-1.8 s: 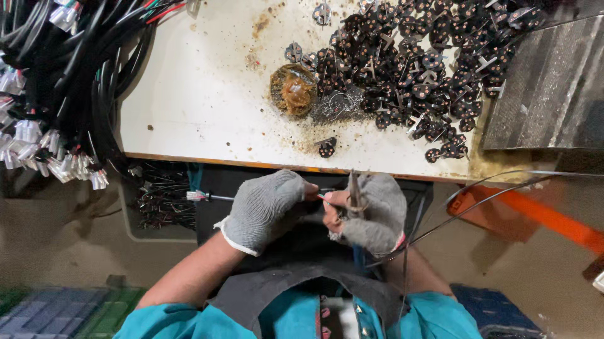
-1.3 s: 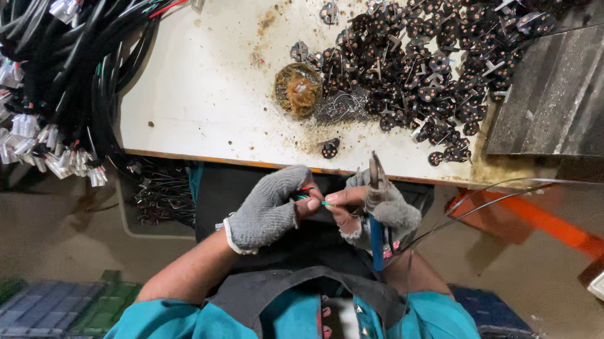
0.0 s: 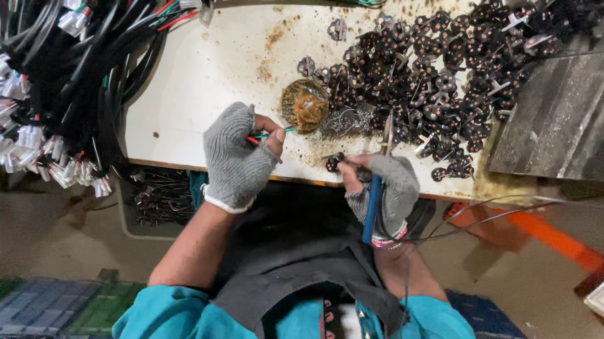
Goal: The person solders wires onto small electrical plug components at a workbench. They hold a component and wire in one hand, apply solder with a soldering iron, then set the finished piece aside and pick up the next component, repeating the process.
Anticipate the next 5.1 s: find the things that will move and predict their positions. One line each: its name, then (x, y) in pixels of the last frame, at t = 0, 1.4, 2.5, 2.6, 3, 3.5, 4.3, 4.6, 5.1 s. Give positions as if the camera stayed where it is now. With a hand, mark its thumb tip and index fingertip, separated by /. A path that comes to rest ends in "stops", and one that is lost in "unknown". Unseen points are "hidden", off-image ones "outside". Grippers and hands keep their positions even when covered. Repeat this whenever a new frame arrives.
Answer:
blue-handled soldering iron: (376, 184) (361, 192) (367, 217) (365, 216) (357, 221) (356, 222) (357, 222) (357, 222) (363, 216)
black cable with red and green wires: (259, 138) (288, 178) (309, 180) stops
left hand: (281, 137)/(270, 139) (306, 179)/(305, 173) (310, 185)/(315, 170) (311, 185)/(315, 170) (313, 182)/(312, 168) (313, 178)/(310, 170) (314, 176)/(305, 169) (316, 171)/(305, 168) (315, 171)/(305, 169)
right hand: (343, 167)/(355, 161) (331, 179)/(346, 178) (345, 206)/(348, 195) (346, 205)/(346, 193) (343, 206)/(339, 193) (343, 210)/(340, 199) (343, 209)/(339, 196) (343, 210)/(339, 199) (345, 206)/(346, 191)

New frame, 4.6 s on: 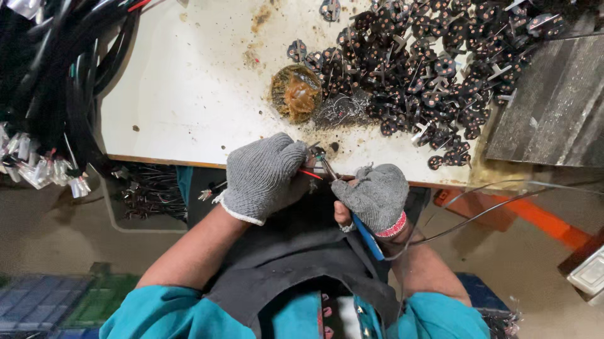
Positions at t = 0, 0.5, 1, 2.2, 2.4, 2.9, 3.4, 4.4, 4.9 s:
blue-handled soldering iron: (353, 215) (359, 209) (360, 210) (358, 180) (359, 178) (363, 185) (378, 184) (384, 210) (378, 178)
black cable with red and green wires: (303, 170) (303, 172) (301, 172) (303, 171) (305, 172) (304, 172) (295, 172) (269, 186) (247, 114)
small round black plug component: (318, 153) (318, 153) (318, 153) (317, 154) (317, 154) (311, 154) (313, 133) (272, 139) (255, 65)
left hand: (311, 164)/(299, 162) (310, 165)/(299, 163) (307, 168)/(299, 164) (308, 173)/(302, 163) (309, 172)/(302, 164) (309, 181)/(305, 164) (314, 177)/(309, 172) (293, 175)/(274, 181) (271, 118)/(260, 116)
right hand: (339, 202)/(335, 191) (341, 199)/(341, 183) (343, 194)/(346, 177) (332, 160)/(342, 151) (333, 160)/(338, 150) (316, 168)/(325, 167) (329, 179)/(340, 167) (336, 189)/(349, 184) (339, 160)/(353, 159)

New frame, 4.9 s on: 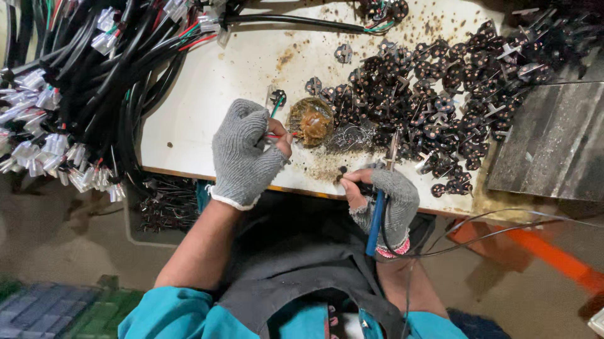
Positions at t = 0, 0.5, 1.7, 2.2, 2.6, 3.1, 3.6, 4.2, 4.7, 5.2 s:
blue-handled soldering iron: (380, 198) (380, 200) (356, 215) (354, 210) (354, 214) (360, 229) (356, 231) stops
black cable with red and green wires: (268, 137) (270, 138) (305, 195) (308, 184) (312, 187) (313, 185) (314, 176) stops
small round black plug component: (277, 97) (277, 104) (328, 187) (326, 179) (327, 182) (325, 181) (323, 175) stops
left hand: (288, 140)/(279, 138) (286, 139)/(279, 138) (317, 205)/(309, 199) (317, 187)/(311, 183) stops
right hand: (345, 180)/(358, 180) (345, 181)/(360, 179) (331, 197)/(334, 183) (331, 188)/(337, 181) (333, 189)/(336, 184) (333, 231)/(343, 195) (340, 218)/(338, 206) stops

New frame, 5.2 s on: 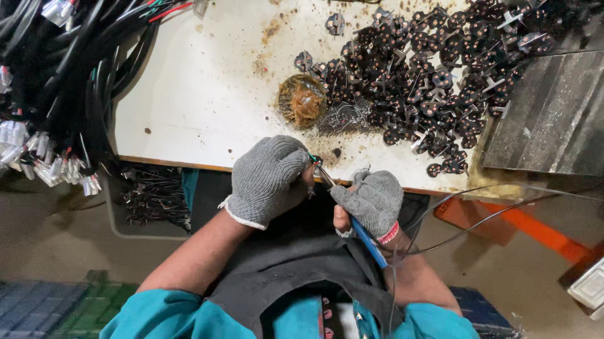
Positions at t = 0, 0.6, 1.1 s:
blue-handled soldering iron: (353, 218) (356, 224) (364, 197)
right hand: (337, 203)/(331, 195) (337, 204)/(336, 193) (340, 189)/(349, 174)

